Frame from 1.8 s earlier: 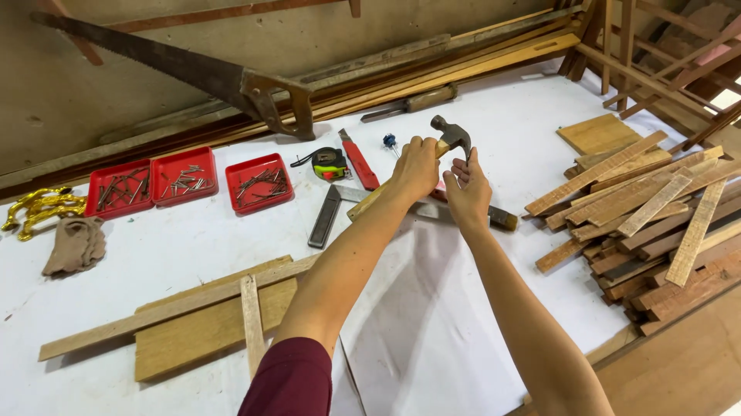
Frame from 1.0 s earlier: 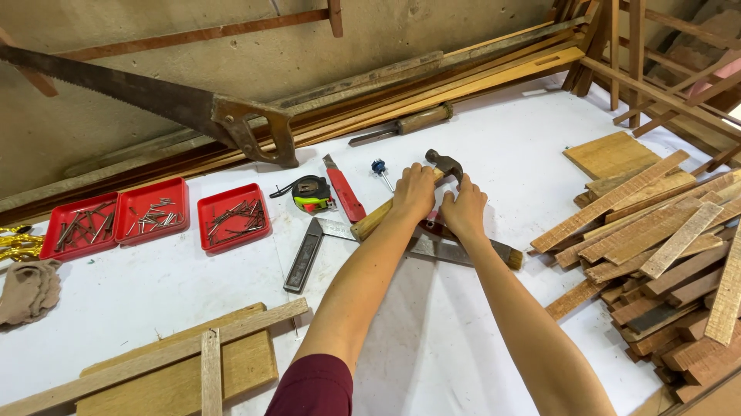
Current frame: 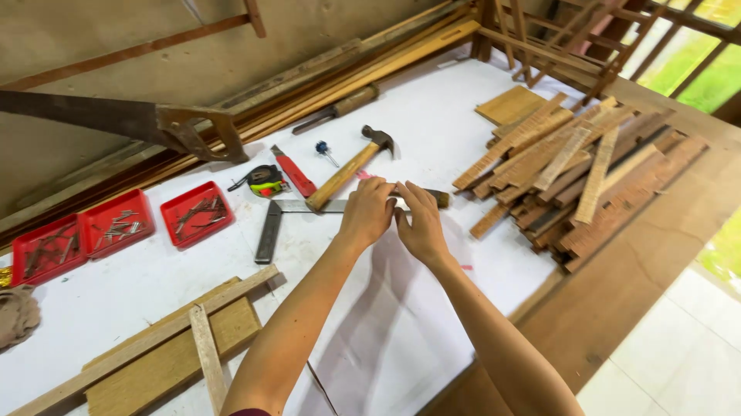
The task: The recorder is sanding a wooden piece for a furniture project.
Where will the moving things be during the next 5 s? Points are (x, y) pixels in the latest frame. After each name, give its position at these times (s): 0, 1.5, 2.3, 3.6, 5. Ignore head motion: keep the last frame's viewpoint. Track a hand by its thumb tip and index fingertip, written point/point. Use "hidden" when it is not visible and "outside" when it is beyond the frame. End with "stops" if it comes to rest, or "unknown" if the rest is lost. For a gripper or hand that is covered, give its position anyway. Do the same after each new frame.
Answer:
thin pale wooden strip: (563, 158) (563, 158) (563, 158) (535, 159) (490, 196)
long pale wooden slat: (596, 174) (645, 175) (587, 169) (629, 170) (633, 187)
left hand: (393, 201)/(394, 189) (628, 202)/(617, 193) (542, 191)/(544, 187) (539, 172)/(541, 172) (447, 229)/(449, 207)
right hand: (400, 212)/(400, 184) (643, 195)/(631, 178) (590, 203)/(581, 195) (580, 207)/(596, 188) (485, 208)/(477, 191)

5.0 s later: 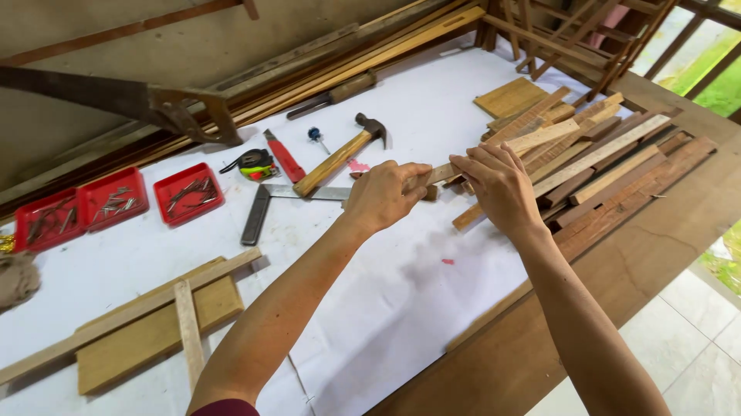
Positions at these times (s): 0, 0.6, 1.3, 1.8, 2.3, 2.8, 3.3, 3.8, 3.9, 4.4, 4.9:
thin pale wooden strip: (469, 164) (283, 237) (111, 371) outside outside outside outside outside outside outside outside
left hand: (424, 192)/(428, 171) (287, 249)/(293, 225) (107, 393)/(115, 355) outside outside outside outside outside outside outside outside
right hand: (462, 174)/(455, 157) (311, 231)/(293, 219) (145, 354)/(123, 352) outside outside outside outside outside outside outside outside

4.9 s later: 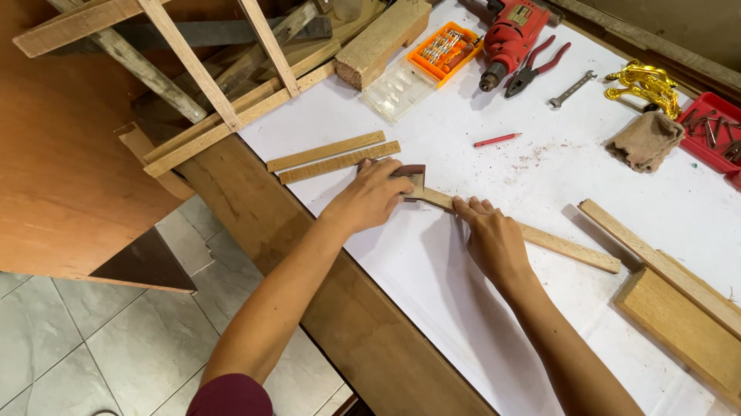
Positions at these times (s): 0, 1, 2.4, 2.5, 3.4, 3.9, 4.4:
thin pale wooden strip: (486, 217) (478, 214) (480, 209) (479, 207) (479, 199) (482, 197) (502, 201)
folded sandpaper: (396, 180) (422, 191) (427, 187) (423, 185) (474, 194) (501, 201) (511, 205)
left hand: (397, 201)/(409, 192) (422, 208)/(431, 203) (429, 205)/(437, 201) (425, 206)/(432, 202) (483, 217)/(488, 211) (507, 224)/(513, 221) (521, 229)/(530, 222)
right hand: (478, 216)/(457, 198) (473, 216)/(453, 199) (492, 224)/(478, 201) (495, 223)/(478, 200) (523, 221)/(517, 204) (550, 227)/(539, 207) (582, 237)/(565, 219)

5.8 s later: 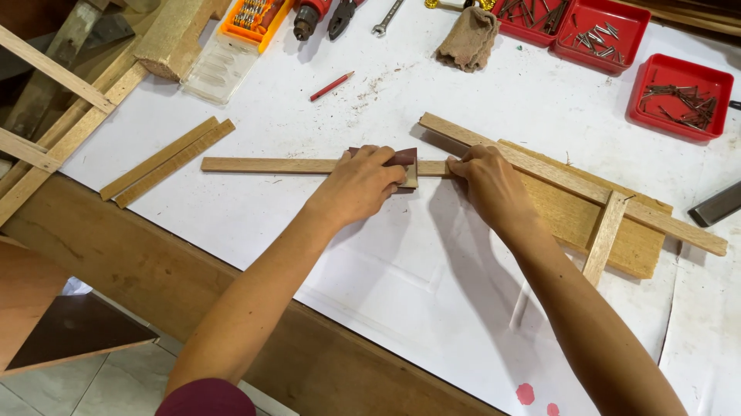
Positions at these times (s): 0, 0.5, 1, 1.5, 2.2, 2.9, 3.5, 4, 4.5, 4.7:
thin pale wooden strip: (345, 166) (334, 170) (338, 172) (346, 168) (343, 169) (337, 171) (331, 175) (337, 178) stops
folded sandpaper: (387, 169) (425, 170) (433, 172) (435, 170) (419, 169) (397, 171) (376, 168) (341, 172) (319, 173) (331, 175)
left hand: (393, 191)/(399, 183) (428, 191)/(434, 181) (439, 192)/(442, 185) (380, 190)/(381, 165) (361, 191)/(376, 163) (299, 192)/(307, 163) (296, 194)/(305, 167) (291, 200)/(302, 167) (295, 198)/(303, 170) (288, 197)/(291, 169)
right hand: (456, 174)/(449, 163) (455, 176)/(451, 143) (457, 189)/(457, 166) (427, 197)/(426, 158) (431, 196)/(419, 163) (407, 193)/(401, 163) (385, 188)/(370, 161) (344, 192)/(334, 164) (326, 198)/(315, 170) (335, 196)/(329, 171)

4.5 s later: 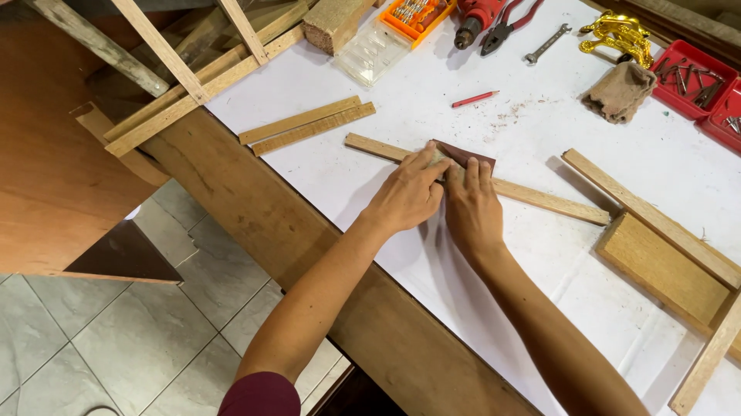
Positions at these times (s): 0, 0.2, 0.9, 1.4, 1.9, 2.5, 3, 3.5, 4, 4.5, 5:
thin pale wooden strip: (475, 178) (475, 176) (477, 178) (468, 177) (474, 183) (469, 183) (473, 181) (477, 177) (589, 214) (646, 239) (709, 272)
folded sandpaper: (460, 165) (473, 171) (454, 167) (422, 159) (374, 149) (359, 149) (357, 156) (363, 166) (456, 173) (550, 196) (577, 204)
left hand: (434, 182)/(447, 159) (428, 180)/(434, 154) (451, 186)/(441, 172) (423, 180)/(413, 167) (380, 169)/(392, 155) (373, 168)/(367, 155) (372, 174)/(377, 148) (378, 183)/(382, 158) (464, 196)/(479, 170) (557, 221)/(580, 201) (583, 231)/(608, 211)
right hand: (457, 191)/(457, 162) (469, 192)/(472, 166) (490, 189)/(488, 159) (481, 184)/(471, 169) (455, 179)/(453, 165) (465, 183)/(445, 160) (461, 180)/(446, 171) (456, 176)/(439, 166) (549, 208)/(539, 191) (615, 231)/(612, 215) (672, 258)/(670, 241)

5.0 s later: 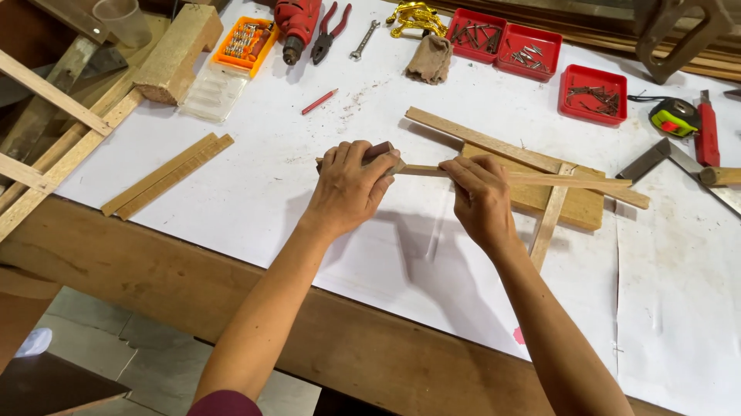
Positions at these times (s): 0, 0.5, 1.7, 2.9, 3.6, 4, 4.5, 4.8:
thin pale wooden strip: (475, 174) (500, 184) (545, 193) (585, 204) (613, 210) (621, 209) (604, 197) (615, 205)
folded sandpaper: (375, 161) (440, 172) (486, 176) (565, 189) (595, 191) (612, 202) (655, 207) (661, 211)
left hand: (390, 179)/(396, 158) (452, 192)/(461, 168) (492, 197)/(504, 174) (570, 213)/(586, 193) (598, 216)/(623, 200) (599, 199)/(642, 204) (656, 235)/(683, 217) (660, 240)/(685, 222)
right hand: (454, 175)/(443, 163) (481, 184)/(476, 171) (569, 203)/(574, 195) (607, 215)/(614, 210) (636, 223)/(648, 216) (653, 227)/(660, 218) (676, 231)/(682, 225) (683, 238)/(691, 235)

